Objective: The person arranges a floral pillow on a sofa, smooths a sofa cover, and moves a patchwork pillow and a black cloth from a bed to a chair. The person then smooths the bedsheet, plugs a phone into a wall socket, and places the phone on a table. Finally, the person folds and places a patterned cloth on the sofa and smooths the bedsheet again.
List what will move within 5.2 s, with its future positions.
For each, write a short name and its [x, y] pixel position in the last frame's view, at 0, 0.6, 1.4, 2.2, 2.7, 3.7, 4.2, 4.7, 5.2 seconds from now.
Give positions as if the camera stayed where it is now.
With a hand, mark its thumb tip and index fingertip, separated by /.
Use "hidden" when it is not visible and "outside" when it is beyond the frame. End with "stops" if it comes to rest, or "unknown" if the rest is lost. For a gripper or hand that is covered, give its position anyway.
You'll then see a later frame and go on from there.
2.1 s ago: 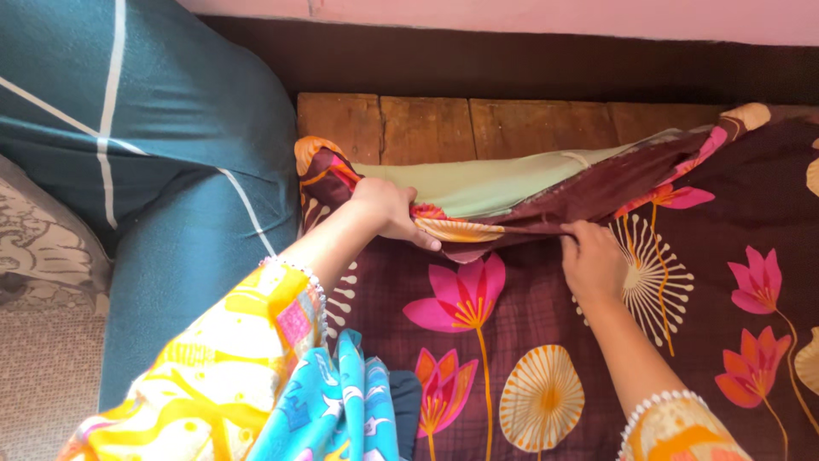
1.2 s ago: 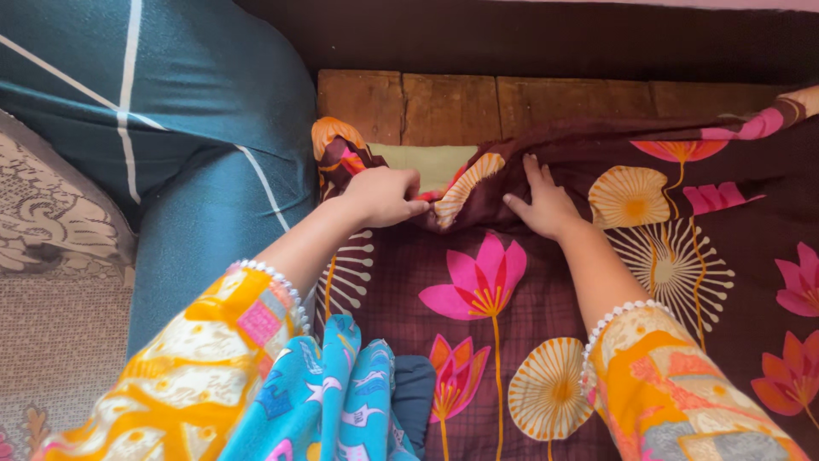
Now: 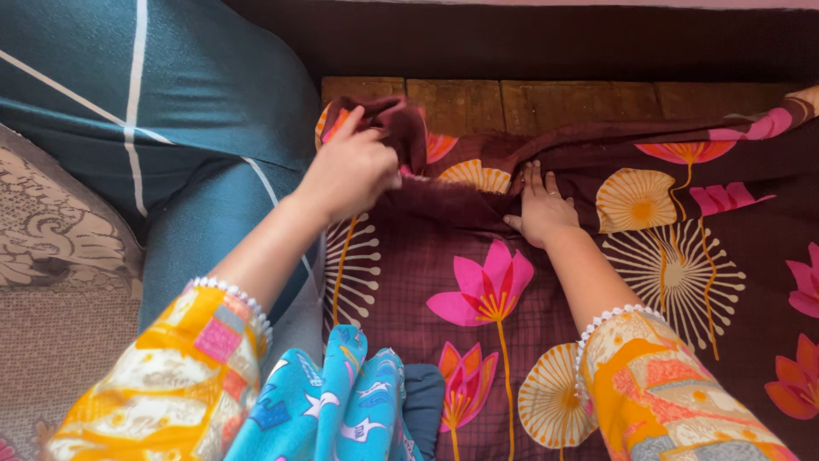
maroon floral bedsheet: [550, 295] [541, 269] [509, 216] [537, 238] [562, 255] outside outside outside outside
left hand: [398, 179]/[385, 164] [358, 132]/[349, 118] [417, 147]/[405, 93] [402, 156]/[401, 113] [407, 184]/[406, 139] [594, 130]/[595, 83] outside [739, 219]/[784, 191] [757, 186]/[764, 170]
right hand: [505, 222]/[528, 163] [516, 207]/[540, 156] [461, 146]/[469, 105] [537, 219]/[562, 175] [458, 384]/[453, 331] [679, 406]/[713, 377] [712, 405]/[751, 392] [737, 368]/[787, 360] [807, 333]/outside

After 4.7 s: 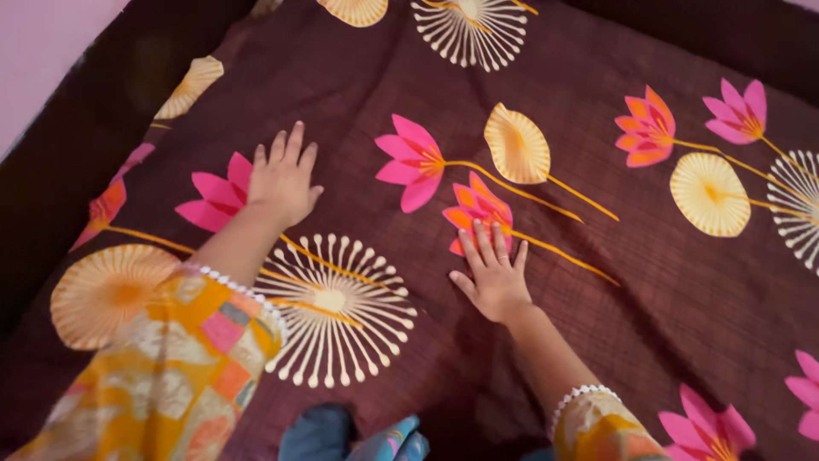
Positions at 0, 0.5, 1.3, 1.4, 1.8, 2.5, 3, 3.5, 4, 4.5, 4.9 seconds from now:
maroon floral bedsheet: [429, 237] [400, 230] [402, 238] [405, 235] [428, 226] [447, 198] [447, 198] [447, 198] [447, 198] [447, 198] [427, 185]
left hand: [321, 191]/[312, 141] [311, 139]/[297, 127] [289, 93]/[276, 80] [289, 95]/[276, 81] [296, 155]/[280, 123] [142, 57]/outside outside [279, 37]/outside [331, 83]/[321, 34] [354, 69]/[346, 6] [318, 25]/[300, 12]
right hand: [453, 276]/[466, 229] [460, 184]/[481, 157] [445, 148]/[449, 149] [444, 146]/[450, 148] [430, 151]/[440, 140] [467, 176]/[478, 142] [563, 72]/[579, 28] [490, 116]/[499, 83] [460, 122]/[472, 97] [448, 110]/[470, 73] [447, 74]/[459, 72]

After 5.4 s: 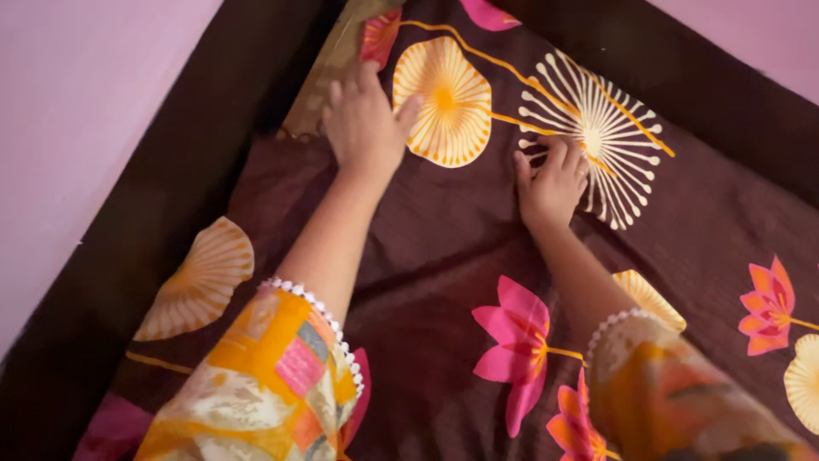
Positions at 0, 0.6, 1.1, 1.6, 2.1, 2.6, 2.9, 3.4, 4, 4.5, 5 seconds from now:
maroon floral bedsheet: [467, 282] [488, 279] [511, 310] [571, 279] [549, 256] [577, 298] [572, 291] [599, 286] [576, 292] [560, 227] [527, 230]
thin pale green mattress: hidden [387, 68] [422, 162] [470, 99] [424, 155] [449, 104] [438, 136] [435, 150] [437, 166] [399, 158] [367, 151]
left hand: [415, 105]/[373, 70] [424, 121]/[404, 80] [516, 199]/[525, 193] [476, 143]/[483, 136] [484, 133]/[474, 119] [484, 168]/[477, 137] [510, 187]/[500, 162] [516, 189]/[510, 180] [528, 199]/[492, 170] [504, 175]/[485, 148] [425, 97]/[401, 77]
right hand: [523, 153]/[551, 138] [511, 162]/[534, 119] [545, 134]/[556, 111] [564, 78]/[560, 65] [512, 94]/[514, 72] [517, 160]/[510, 109] [579, 156]/[606, 84] [571, 140]/[618, 46] [612, 141]/[625, 130] [579, 75]/[606, 58] [519, 49]/[520, 20]

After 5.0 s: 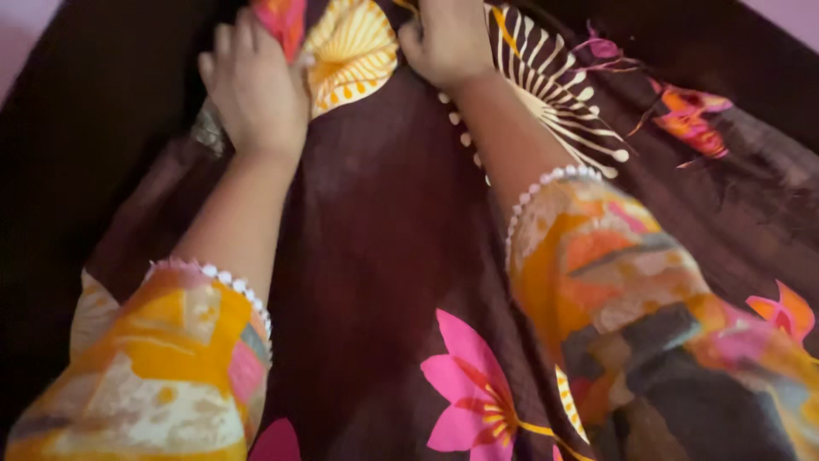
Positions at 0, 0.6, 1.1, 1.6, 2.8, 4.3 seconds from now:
maroon floral bedsheet: [422, 256] [456, 323] [464, 380] [441, 453] outside outside
thin pale green mattress: [209, 128] hidden hidden hidden hidden [8, 372]
left hand: [296, 70]/[262, 34] [295, 186]/[232, 121] [176, 210]/[181, 205] [40, 309]/[66, 278] outside outside/[37, 448]
right hand: [412, 34]/outside [549, 363]/[582, 302] [546, 408]/[580, 331] [530, 423]/[589, 331] [345, 440]/[349, 412] outside

